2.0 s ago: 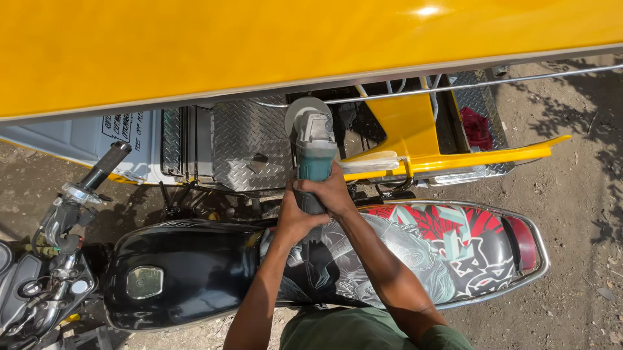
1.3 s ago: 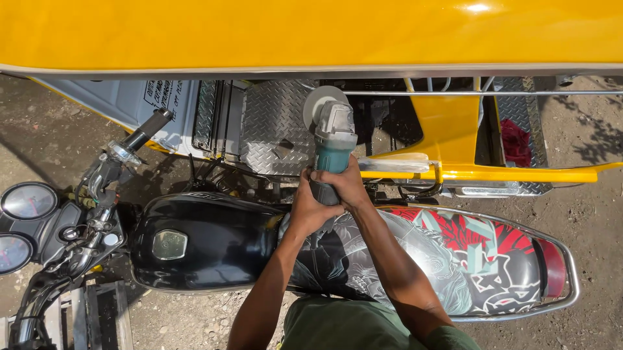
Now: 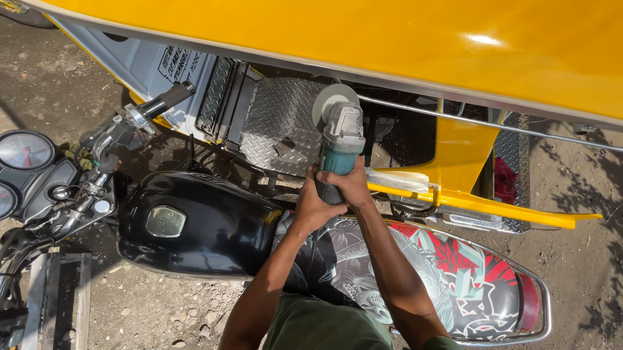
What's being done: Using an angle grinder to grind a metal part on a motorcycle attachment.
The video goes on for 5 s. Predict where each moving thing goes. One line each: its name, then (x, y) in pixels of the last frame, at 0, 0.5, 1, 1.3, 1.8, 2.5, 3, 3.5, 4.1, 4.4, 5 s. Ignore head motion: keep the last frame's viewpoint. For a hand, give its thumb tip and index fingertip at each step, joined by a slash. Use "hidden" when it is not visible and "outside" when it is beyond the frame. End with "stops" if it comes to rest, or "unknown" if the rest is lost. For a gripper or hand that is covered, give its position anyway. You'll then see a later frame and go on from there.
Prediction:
teal and silver angle grinder: (340, 146) (358, 153) (353, 148) (332, 141) (338, 140) (347, 144) (321, 136) (347, 150) (389, 162) (408, 166) (414, 164)
left hand: (346, 207)/(323, 165) (358, 216)/(344, 174) (357, 208)/(337, 164) (342, 201)/(316, 155) (347, 201)/(324, 157) (354, 204)/(335, 163) (340, 196)/(325, 160) (361, 207)/(351, 172) (394, 220)/(387, 189) (410, 226)/(401, 190) (404, 221)/(391, 178)
right hand: (320, 176)/(324, 161) (336, 179)/(347, 164) (332, 174)/(337, 161) (313, 170)/(315, 158) (318, 170)/(323, 157) (326, 172)/(331, 159) (305, 163)/(316, 137) (332, 172)/(344, 149) (370, 182)/(385, 162) (388, 185)/(403, 168) (389, 180)/(395, 171)

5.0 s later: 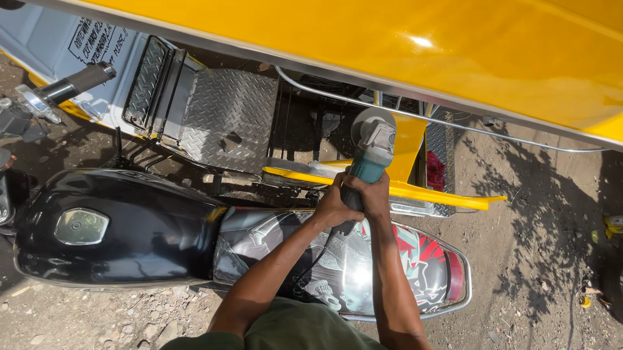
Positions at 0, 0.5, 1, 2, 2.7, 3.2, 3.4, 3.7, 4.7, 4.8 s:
teal and silver angle grinder: (371, 162) (336, 154) (313, 153) (412, 167) (339, 158) (307, 152) (324, 156) (360, 168) (327, 156) (339, 157)
left hand: (362, 218)/(349, 175) (330, 211)/(314, 166) (309, 208)/(289, 163) (385, 216)/(380, 169) (336, 215)/(318, 170) (312, 212)/(287, 167) (324, 216)/(305, 174) (350, 226)/(340, 180) (324, 219)/(314, 176) (332, 219)/(325, 180)
right hand: (348, 178)/(353, 170) (313, 176)/(316, 165) (292, 176)/(295, 161) (389, 180)/(389, 168) (320, 183)/(321, 169) (288, 181)/(290, 164) (305, 182)/(308, 166) (339, 184)/(345, 173) (308, 174)/(318, 161) (317, 173)/(328, 160)

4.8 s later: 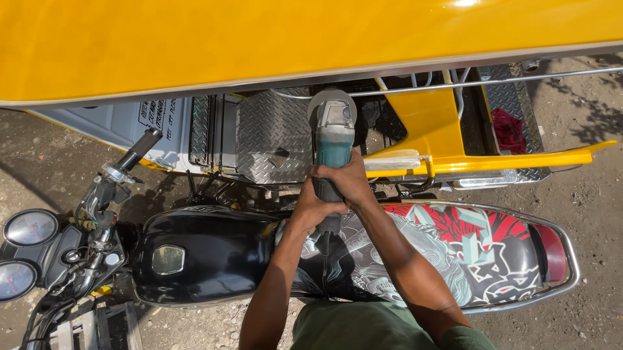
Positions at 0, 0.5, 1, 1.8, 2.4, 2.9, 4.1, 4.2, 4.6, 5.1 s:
teal and silver angle grinder: (335, 148) (357, 141) (301, 145) (349, 146) (336, 151) (282, 153) (333, 142) (320, 144) (310, 144) (370, 148)
left hand: (346, 210)/(333, 173) (365, 205)/(345, 162) (326, 202)/(292, 170) (361, 205)/(337, 167) (349, 207)/(320, 167) (306, 204)/(269, 169) (347, 201)/(324, 162) (336, 201)/(308, 164) (330, 202)/(300, 165) (370, 203)/(342, 161)
right hand: (316, 170)/(327, 154) (338, 164)/(345, 153) (292, 175)/(294, 159) (333, 171)/(337, 157) (321, 179)/(319, 167) (272, 187)/(268, 170) (316, 167)/(323, 154) (304, 169)/(310, 154) (297, 174)/(299, 157) (353, 174)/(351, 158)

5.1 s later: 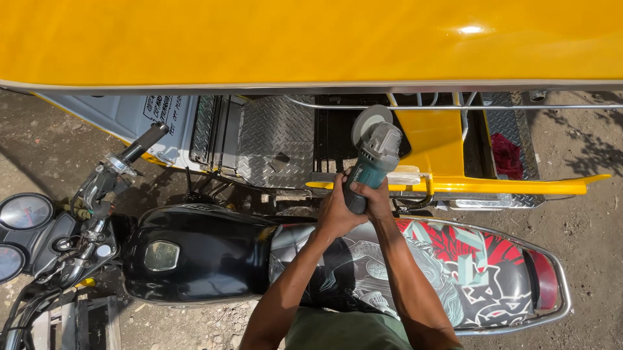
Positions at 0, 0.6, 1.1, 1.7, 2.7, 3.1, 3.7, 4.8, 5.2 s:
teal and silver angle grinder: (372, 161) (303, 161) (313, 158) (376, 155) (403, 157) (412, 153) (433, 153) (311, 154) (342, 159)
left hand: (367, 217)/(343, 172) (319, 214)/(284, 176) (326, 212)/(296, 171) (381, 211)/(359, 169) (413, 221)/(401, 186) (420, 217)/(403, 177) (430, 212)/(405, 167) (326, 209)/(297, 171) (355, 211)/(322, 172)
right hand: (354, 186)/(353, 170) (289, 193)/(289, 173) (298, 187)/(299, 169) (359, 182)/(363, 167) (387, 178)/(396, 161) (394, 175)/(402, 160) (412, 176)/(410, 164) (295, 184)/(297, 164) (324, 189)/(325, 170)

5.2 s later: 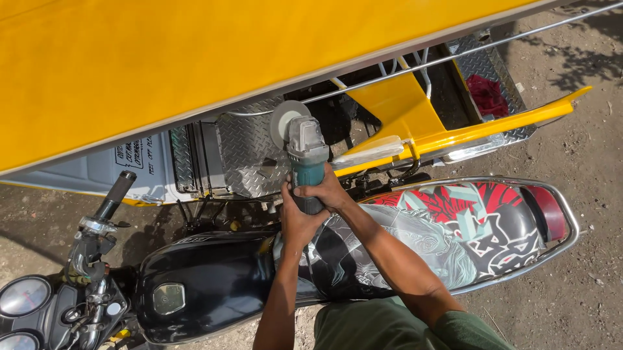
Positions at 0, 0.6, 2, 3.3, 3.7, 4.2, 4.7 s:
teal and silver angle grinder: (307, 159) (390, 135) (335, 149) (496, 101) (477, 108) (432, 123) (469, 111)
left hand: (332, 207)/(292, 177) (402, 183)/(366, 149) (358, 196)/(318, 165) (507, 159)/(468, 120) (488, 166)/(460, 132) (452, 177)/(422, 144) (488, 166)/(461, 137)
right hand: (296, 193)/(294, 174) (380, 168)/(371, 149) (328, 181)/(325, 157) (480, 127)/(478, 112) (462, 131)/(465, 119) (419, 145)/(423, 130) (457, 131)/(461, 115)

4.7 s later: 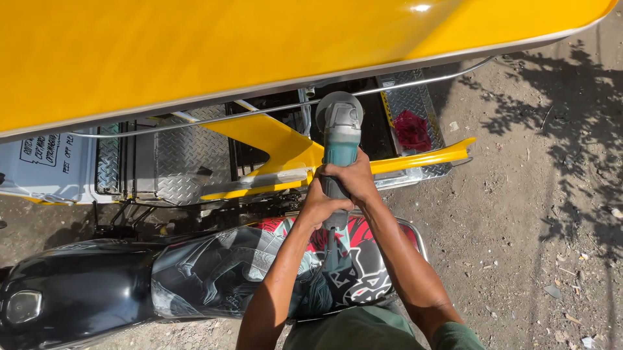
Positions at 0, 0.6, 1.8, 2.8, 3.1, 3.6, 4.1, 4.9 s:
teal and silver angle grinder: (341, 151) (402, 144) (450, 130) (333, 145) (299, 153) (319, 156) (387, 146) (465, 127)
left hand: (351, 205)/(339, 174) (415, 199)/(398, 167) (458, 187)/(438, 153) (359, 197)/(337, 169) (332, 204)/(306, 175) (346, 206)/(317, 175) (402, 196)/(369, 162) (476, 181)/(441, 143)
right hand: (324, 169)/(334, 154) (386, 162)/(392, 147) (432, 150)/(438, 133) (323, 171)/(327, 151) (295, 181)/(296, 161) (311, 181)/(313, 164) (378, 170)/(375, 157) (451, 153)/(449, 142)

